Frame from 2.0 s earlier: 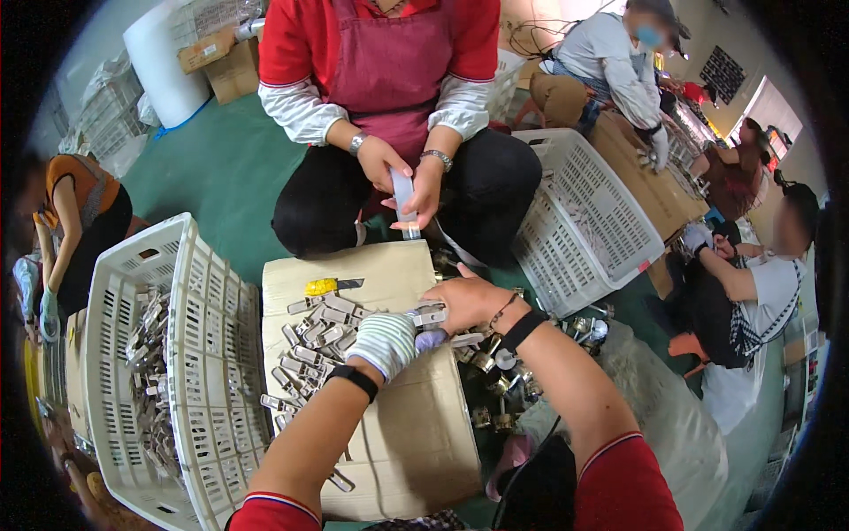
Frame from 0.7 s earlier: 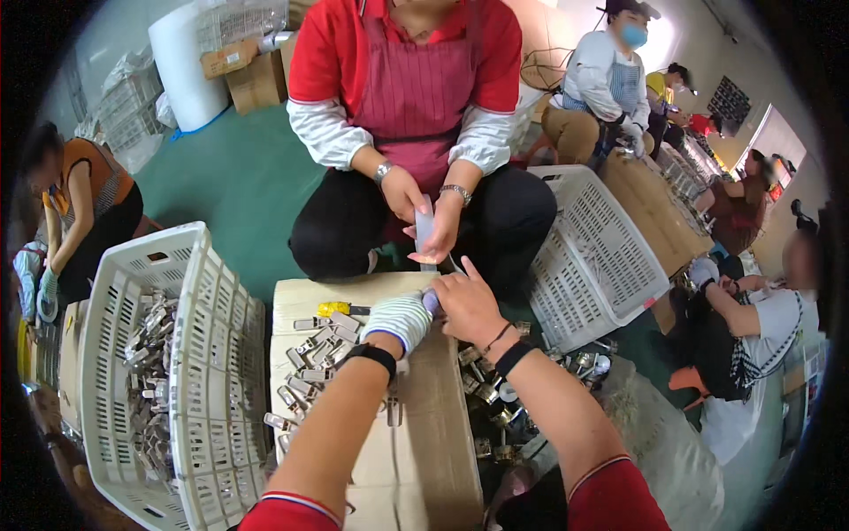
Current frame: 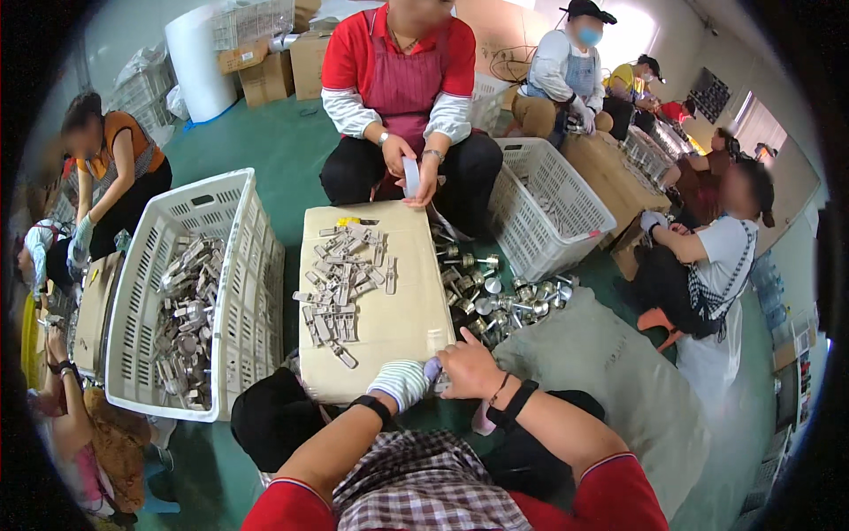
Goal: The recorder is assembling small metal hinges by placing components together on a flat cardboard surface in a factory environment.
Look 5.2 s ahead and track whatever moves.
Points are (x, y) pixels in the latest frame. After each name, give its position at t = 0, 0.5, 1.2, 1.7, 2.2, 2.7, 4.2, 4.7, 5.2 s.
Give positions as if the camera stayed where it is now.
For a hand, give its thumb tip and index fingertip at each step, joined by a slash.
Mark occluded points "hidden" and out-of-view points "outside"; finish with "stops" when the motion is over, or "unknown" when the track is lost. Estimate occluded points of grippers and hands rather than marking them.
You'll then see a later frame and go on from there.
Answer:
metal hub with hinge clips: (440, 378) (438, 375) (435, 346) (434, 347) (437, 347) (436, 343) (430, 295) (436, 279) (428, 266)
left hand: (433, 376)/(429, 369) (432, 376)/(430, 360) (442, 358)/(433, 349) (436, 340)/(429, 343) (439, 341)/(429, 344) (439, 339)/(437, 335) (424, 290)/(423, 294) (429, 279)/(417, 280) (418, 263)/(416, 263)
right hand: (446, 395)/(446, 366) (444, 390)/(446, 359) (442, 357)/(436, 330) (447, 360)/(433, 323) (444, 361)/(432, 312) (446, 360)/(442, 324) (432, 310)/(426, 276) (429, 276)/(427, 269) (429, 279)/(423, 250)

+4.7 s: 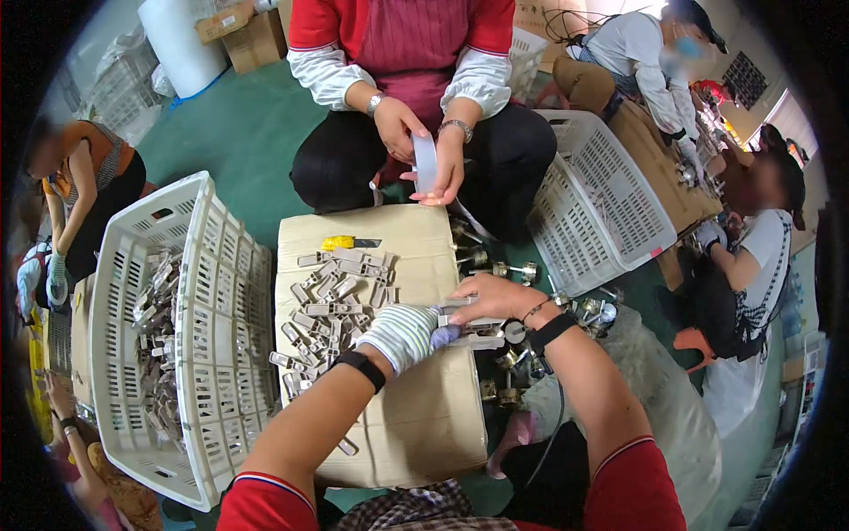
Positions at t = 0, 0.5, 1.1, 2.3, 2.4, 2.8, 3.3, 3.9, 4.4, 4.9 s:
metal hub with hinge clips: (464, 325) (453, 305) (453, 282) (467, 378) (473, 422) (460, 423) (459, 402) (460, 387) (459, 352) (460, 329)
left hand: (455, 331)/(438, 324) (440, 302)/(436, 296) (443, 281)/(437, 271) (473, 415)/(428, 395) (473, 449)/(429, 431) (462, 441)/(441, 419) (458, 419)/(438, 408) (456, 383)/(443, 379) (450, 360)/(427, 359) (452, 337)/(441, 325)
right hand: (454, 324)/(452, 304) (454, 327)/(447, 282) (454, 290)/(450, 257) (471, 396)/(459, 358) (475, 433)/(464, 397) (469, 448)/(464, 403) (462, 418)/(458, 382) (461, 404)/(459, 364) (461, 360)/(457, 332) (461, 347)/(458, 312)

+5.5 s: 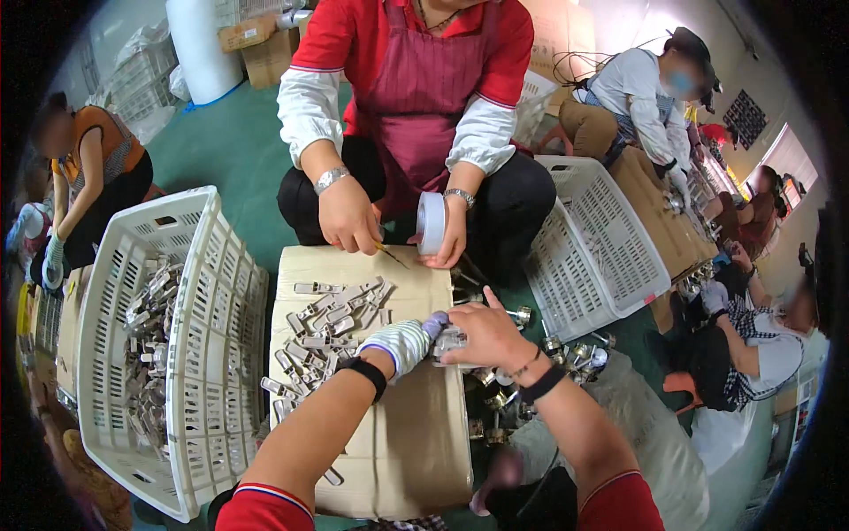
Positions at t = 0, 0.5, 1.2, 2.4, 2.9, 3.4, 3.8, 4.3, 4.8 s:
metal hub with hinge clips: (450, 341) (448, 315) (445, 316) (407, 451) (381, 446) (389, 429) (418, 423) (421, 411) (472, 406)
left hand: (430, 341)/(433, 329) (443, 313)/(430, 315) (439, 313)/(429, 304) (335, 448)/(422, 445) (324, 442)/(411, 442) (337, 459)/(414, 437) (415, 464)/(421, 468) (412, 441)/(416, 442) (432, 449)/(423, 422)
right hand: (446, 361)/(448, 324) (452, 324)/(443, 293) (449, 339)/(444, 296) (390, 512)/(417, 424) (398, 486)/(387, 425) (389, 479)/(413, 395) (419, 448)/(412, 408) (419, 434)/(412, 402) (499, 380)/(487, 355)

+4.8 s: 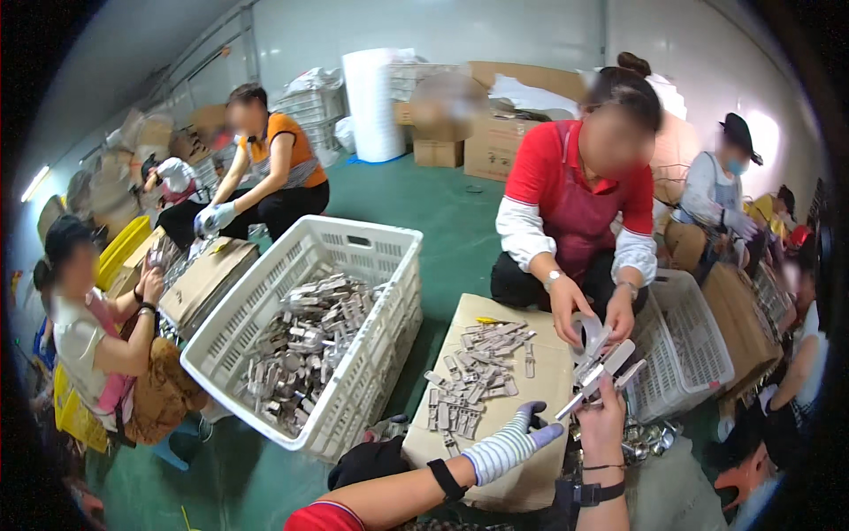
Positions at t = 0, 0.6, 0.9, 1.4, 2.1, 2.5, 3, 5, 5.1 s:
metal hub with hinge clips: (597, 374) (505, 347) (332, 292) hidden hidden hidden hidden hidden hidden
left hand: (557, 422)/(549, 415) (518, 375)/(527, 394) (403, 307)/(433, 304) (527, 364)/(535, 385) (583, 367)/(581, 383) (574, 379)/(573, 392) (552, 469)/(548, 477) (535, 505)/(536, 508) (535, 505)/(535, 508)
right hand: (609, 376)/(602, 366) (575, 388)/(565, 374) (575, 395)/(565, 384) (623, 392)/(613, 386) (646, 399)/(636, 394) (655, 398)/(645, 392) (660, 407)/(650, 403) (578, 529)/(583, 516) (575, 528)/(580, 514)

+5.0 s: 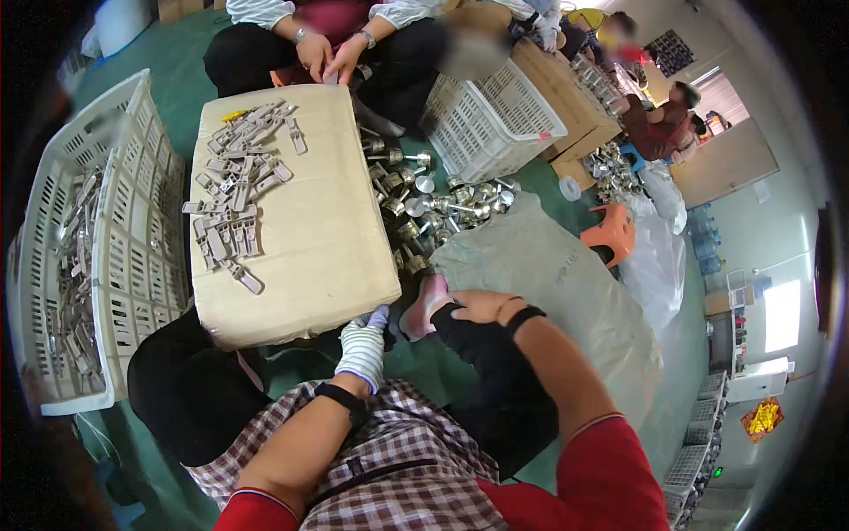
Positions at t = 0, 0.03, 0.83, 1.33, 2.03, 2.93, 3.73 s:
left hand: (385, 306)/(389, 309) (385, 307)/(389, 310) (387, 306)/(391, 311) (382, 302)/(385, 305) (382, 303)/(385, 305) (368, 294)/(366, 293) (369, 306)/(358, 307)
right hand: (454, 315)/(450, 299) (450, 315)/(446, 298) (476, 329)/(472, 328) (546, 352)/(541, 349) (535, 328)/(535, 329) (559, 323)/(554, 327) (475, 311)/(480, 296)

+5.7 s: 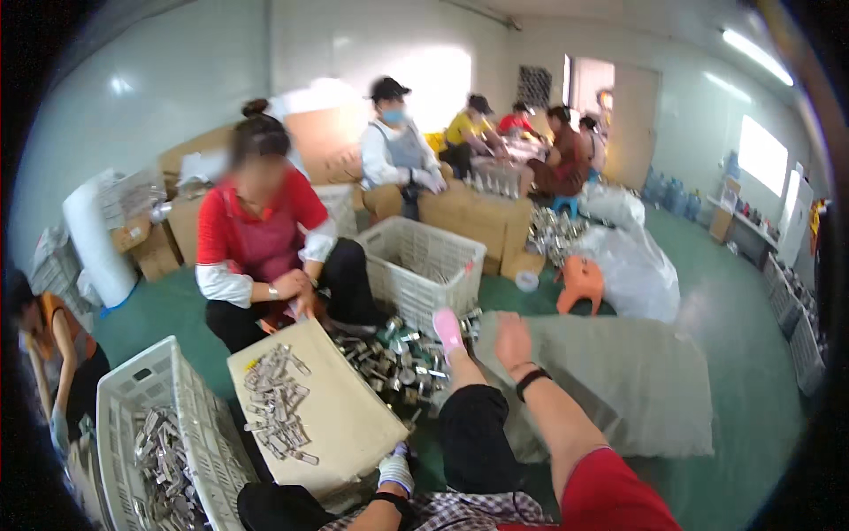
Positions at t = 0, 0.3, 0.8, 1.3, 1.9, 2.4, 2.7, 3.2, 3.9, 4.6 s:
small metal hinge clip: (305, 457) (305, 457) (305, 457) (305, 457) (305, 457) (305, 457) (305, 457) (305, 457) (287, 461) (380, 403)
left hand: (392, 442)/(389, 444) (388, 442)/(392, 445) (394, 443)/(391, 445) (394, 448)/(398, 454) (395, 451)/(390, 454) (397, 450)/(396, 450) (397, 451)/(397, 453) (397, 450)/(397, 453) (425, 454)/(422, 452) (403, 447)/(404, 444)
right hand: (473, 336)/(471, 330) (483, 408)/(478, 394) (496, 387)/(495, 386) (458, 390)/(456, 392) (485, 438)/(485, 441) (490, 413)/(491, 418) (491, 410)/(492, 414) (513, 296)/(513, 304) (299, 470)/(296, 460) (389, 395)/(384, 392)

